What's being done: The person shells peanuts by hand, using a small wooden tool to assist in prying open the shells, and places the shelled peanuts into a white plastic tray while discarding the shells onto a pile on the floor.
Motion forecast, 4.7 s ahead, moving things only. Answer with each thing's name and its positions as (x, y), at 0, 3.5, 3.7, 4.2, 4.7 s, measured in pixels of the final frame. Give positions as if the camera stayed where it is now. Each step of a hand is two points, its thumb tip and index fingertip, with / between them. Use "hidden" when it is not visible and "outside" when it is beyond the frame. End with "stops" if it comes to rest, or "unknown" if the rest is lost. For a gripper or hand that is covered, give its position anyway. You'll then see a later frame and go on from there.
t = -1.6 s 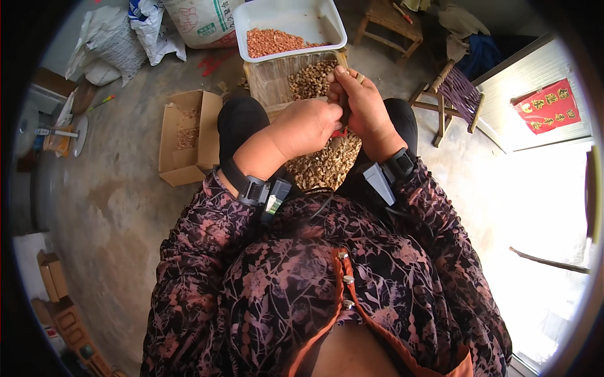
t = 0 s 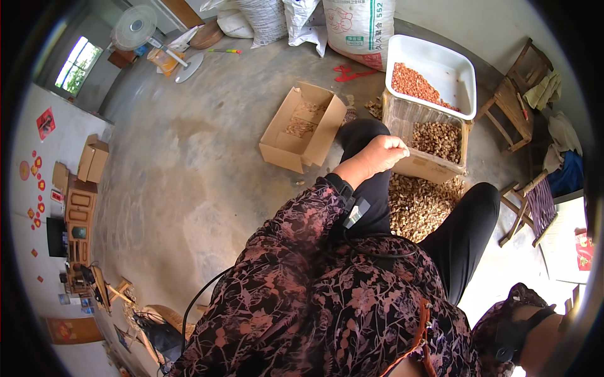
small wooden peanut-cracking tool: hidden hidden hidden (520, 93) (467, 111)
left hand: (409, 153)/(410, 159) (410, 130)/(411, 134) (404, 111)/(408, 117) (445, 80)/(451, 89) (453, 90)/(459, 98)

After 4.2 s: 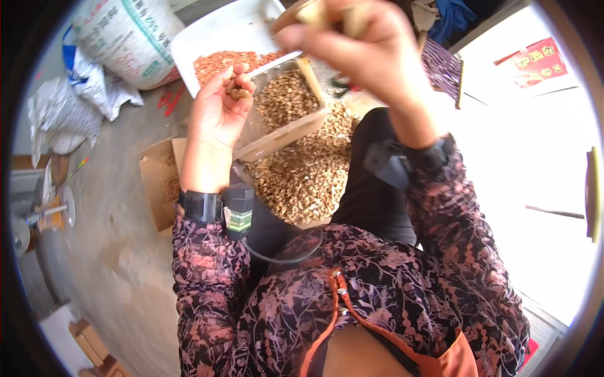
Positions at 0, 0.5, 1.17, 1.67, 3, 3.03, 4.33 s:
small wooden peanut-cracking tool: (326, 18) (279, 71) (286, 45) (292, 32) (276, 56) (276, 56) hidden
small handful of unshelled peanuts: (238, 91) (257, 79) (259, 68) (259, 65) (254, 71) (254, 71) hidden
left hand: (227, 67)/(240, 69) (251, 56)/(264, 58) (252, 55)/(264, 49) (252, 52)/(264, 48) (251, 56)/(253, 50) (252, 57)/(254, 49) (256, 52)/(266, 64)
right hand: (301, 32)/(303, 28) (269, 81)/(261, 73) (267, 58)/(262, 49) (282, 34)/(269, 44) (269, 63)/(263, 55) (269, 64)/(262, 55) (261, 72)/(262, 79)

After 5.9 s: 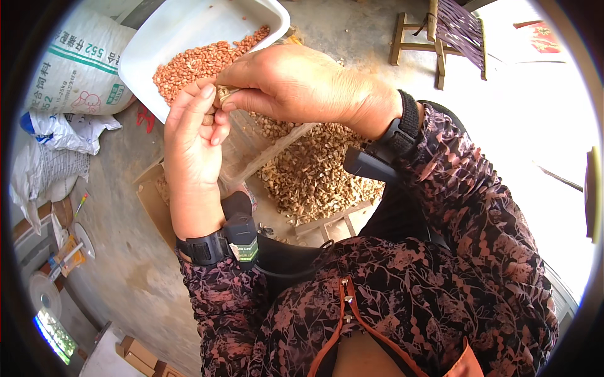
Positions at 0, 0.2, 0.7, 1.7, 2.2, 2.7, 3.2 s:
small wooden peanut-cracking tool: (229, 91) (230, 93) (233, 97) (254, 93) (258, 73) (259, 66) (268, 130)
small handful of unshelled peanuts: (209, 118) (209, 120) (211, 123) (230, 124) (233, 124) (220, 118) (161, 96)
single peanut pod: (220, 96) (221, 98) (223, 101) (239, 99) (233, 95) (225, 98) hidden
left hand: (208, 90)/(215, 81) (218, 94)/(224, 84) (211, 100)/(219, 85) (228, 94)/(240, 91) (224, 95)/(239, 92) (208, 90)/(223, 81) (138, 82)/(162, 73)
right hand: (235, 105)/(237, 90) (237, 112)/(233, 96) (237, 113)/(222, 96) (250, 113)/(256, 92) (243, 100)/(237, 80) (241, 99)/(236, 81) (273, 155)/(266, 145)

